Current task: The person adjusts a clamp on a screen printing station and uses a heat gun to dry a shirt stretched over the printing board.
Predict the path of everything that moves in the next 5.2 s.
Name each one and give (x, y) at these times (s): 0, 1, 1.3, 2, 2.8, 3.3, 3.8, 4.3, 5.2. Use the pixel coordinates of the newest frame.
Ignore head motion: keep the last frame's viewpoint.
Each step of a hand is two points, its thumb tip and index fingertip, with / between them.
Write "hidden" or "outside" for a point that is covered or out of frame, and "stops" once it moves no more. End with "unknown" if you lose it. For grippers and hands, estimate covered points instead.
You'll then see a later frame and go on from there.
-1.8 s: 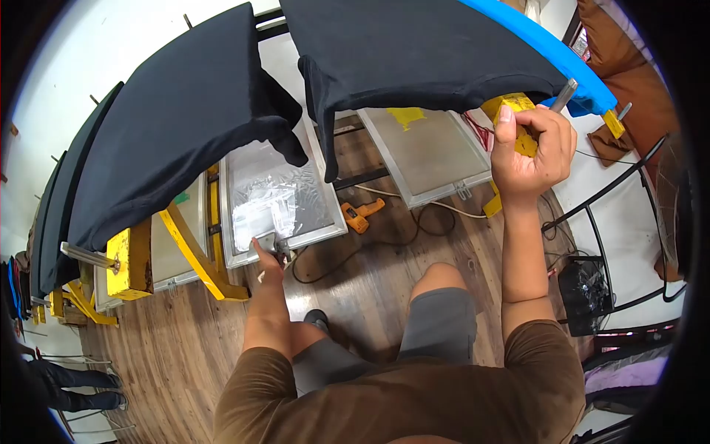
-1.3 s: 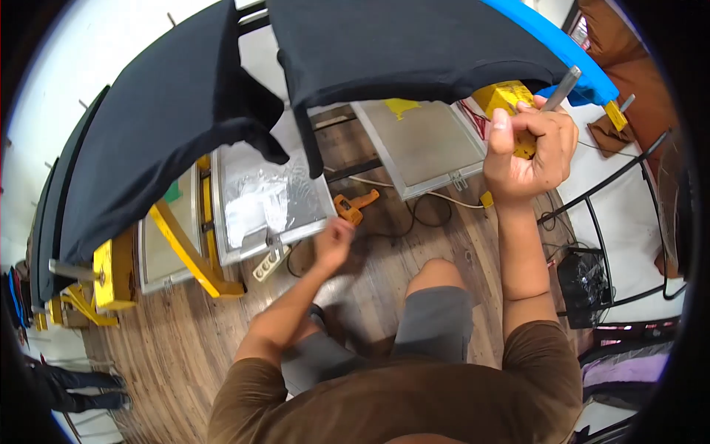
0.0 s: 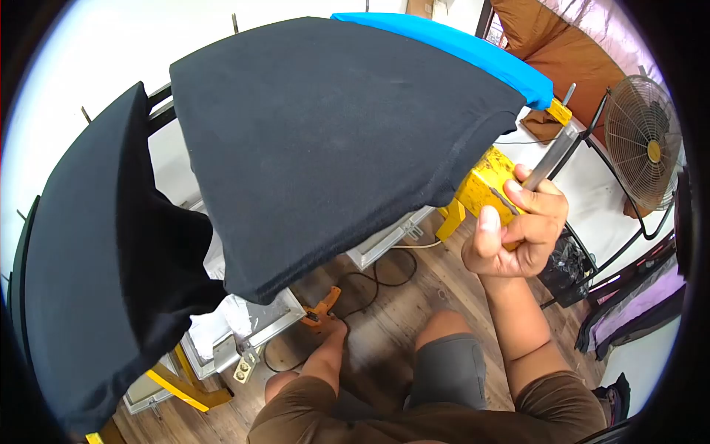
orange heat gun: (316, 315) (384, 382) (387, 381) (428, 353) (424, 415) outside (636, 244) hidden (608, 20)
left hand: (317, 311)/(315, 319) (376, 354)/(372, 351) (388, 358)/(358, 353) unknown
right hand: (490, 209)/(507, 228) (424, 351)/(473, 291) (392, 367)/(385, 328) (427, 346)/(423, 335) (423, 387)/(426, 380) (509, 426)/(509, 396) (586, 303)/(582, 290) (647, 139)/(631, 125) (601, 92)/(586, 82)

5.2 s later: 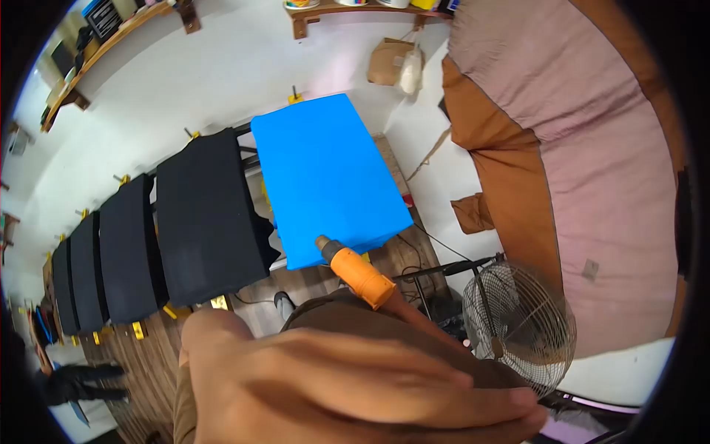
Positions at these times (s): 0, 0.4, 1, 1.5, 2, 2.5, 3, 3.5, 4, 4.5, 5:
orange heat gun: (358, 274) (394, 253) (417, 256) (409, 260) (403, 259) (357, 268) (330, 272) (328, 265) (313, 265) (395, 291) (404, 297)
left hand: outside (425, 281)/(403, 291) (344, 257)/(348, 248) (349, 239)/(340, 245) (355, 257)/(346, 252) (263, 288)/(259, 285) (227, 305)/(223, 307) (220, 295)/(219, 306) stops
right hand: (354, 293)/(353, 276) (380, 272)/(382, 257) (401, 267)/(401, 269) (393, 272)/(393, 274) (387, 272)/(389, 272) (345, 283)/(351, 273) (317, 286)/(326, 277) (312, 276)/(324, 274) (296, 277)/(308, 269) (371, 279)/(361, 273) (418, 306)/(385, 312)

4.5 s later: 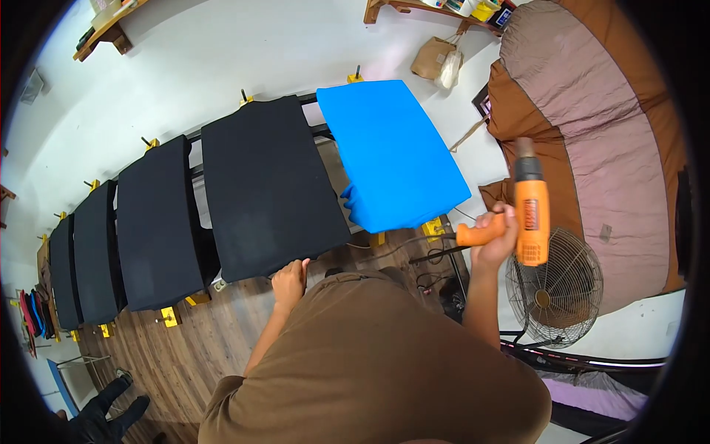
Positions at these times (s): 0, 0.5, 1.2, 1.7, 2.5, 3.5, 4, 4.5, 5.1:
orange heat gun: (530, 215) (551, 209) (452, 217) (445, 213) (431, 209) (423, 217) (429, 205) (422, 202) (416, 193)
right hand: (512, 209)/(502, 207) (556, 216)/(541, 221) (442, 231)/(444, 229) (434, 227)/(437, 223) (426, 221)/(428, 217) (417, 232)/(428, 221) (427, 219)/(432, 212) (419, 220)/(422, 214) (411, 208)/(413, 206)

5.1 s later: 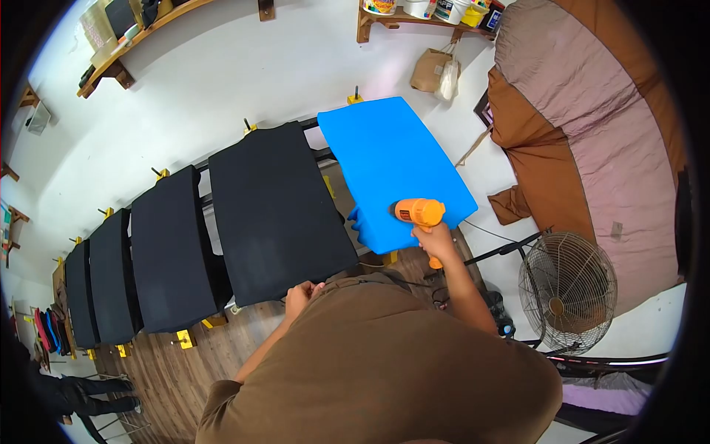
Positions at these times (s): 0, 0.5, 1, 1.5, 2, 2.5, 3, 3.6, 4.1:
orange heat gun: (418, 212) (420, 196) (422, 184) (435, 214) (444, 236) (443, 235) (435, 229) (424, 201) (416, 195)
left hand: (323, 282)/(315, 295) (322, 283)/(314, 295) (322, 285)/(313, 293) (333, 290)/(317, 293) (339, 291)/(321, 295) (338, 287)/(319, 294) (333, 282)/(315, 292) (325, 275)/(312, 286) (323, 276)/(312, 287)
right hand: (414, 228)/(417, 225) (416, 211)/(417, 212) (417, 200)/(419, 199) (432, 227)/(429, 223) (440, 249)/(440, 243) (437, 251)/(437, 248) (430, 243)/(432, 231) (419, 220)/(420, 220) (412, 212)/(413, 213)

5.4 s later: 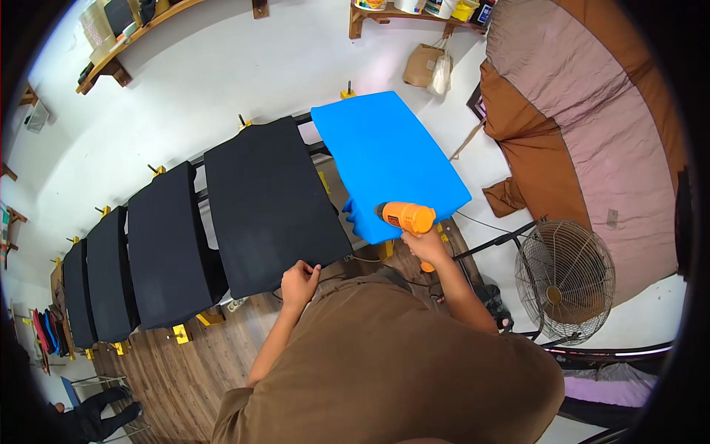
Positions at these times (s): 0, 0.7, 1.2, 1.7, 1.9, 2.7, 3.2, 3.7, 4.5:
orange heat gun: (407, 218) (395, 183) (399, 185) (401, 193) (405, 198) (414, 222) stops
left hand: (319, 266)/(309, 274) (325, 266)/(311, 273) (326, 265)/(311, 273) (323, 264)/(310, 273) (323, 267)/(308, 275) (253, 232)/(248, 244) outside/(87, 434) unknown
right hand: (404, 233)/(405, 228) (393, 195)/(396, 195) (395, 203)/(398, 203) (395, 207)/(398, 205) (398, 215)/(403, 211) (411, 239)/(413, 228) (408, 236)/(416, 225) (405, 238)/(411, 225) (403, 232)/(410, 224)

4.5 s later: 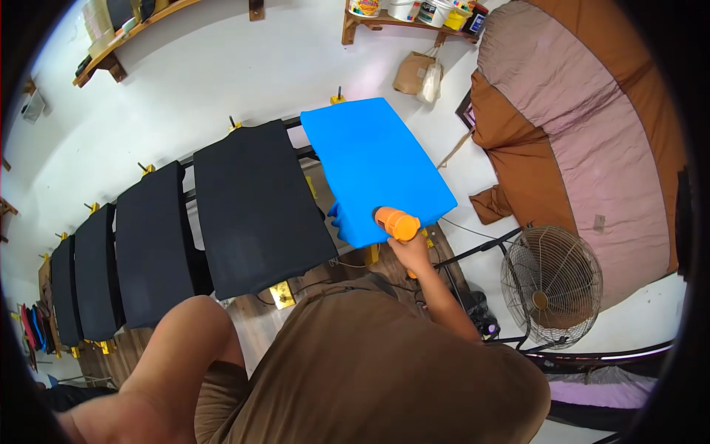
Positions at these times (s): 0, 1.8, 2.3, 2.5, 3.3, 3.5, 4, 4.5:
orange heat gun: (396, 223) (395, 207) (413, 219) (412, 219) (405, 214) (402, 212) (395, 200) (382, 198)
right hand: (389, 237)/(396, 229) (390, 219)/(396, 210) (410, 234)/(412, 218) (408, 234)/(411, 221) (394, 226)/(398, 221) (393, 224)/(397, 217) (388, 212)/(391, 209) (375, 213)/(378, 208)

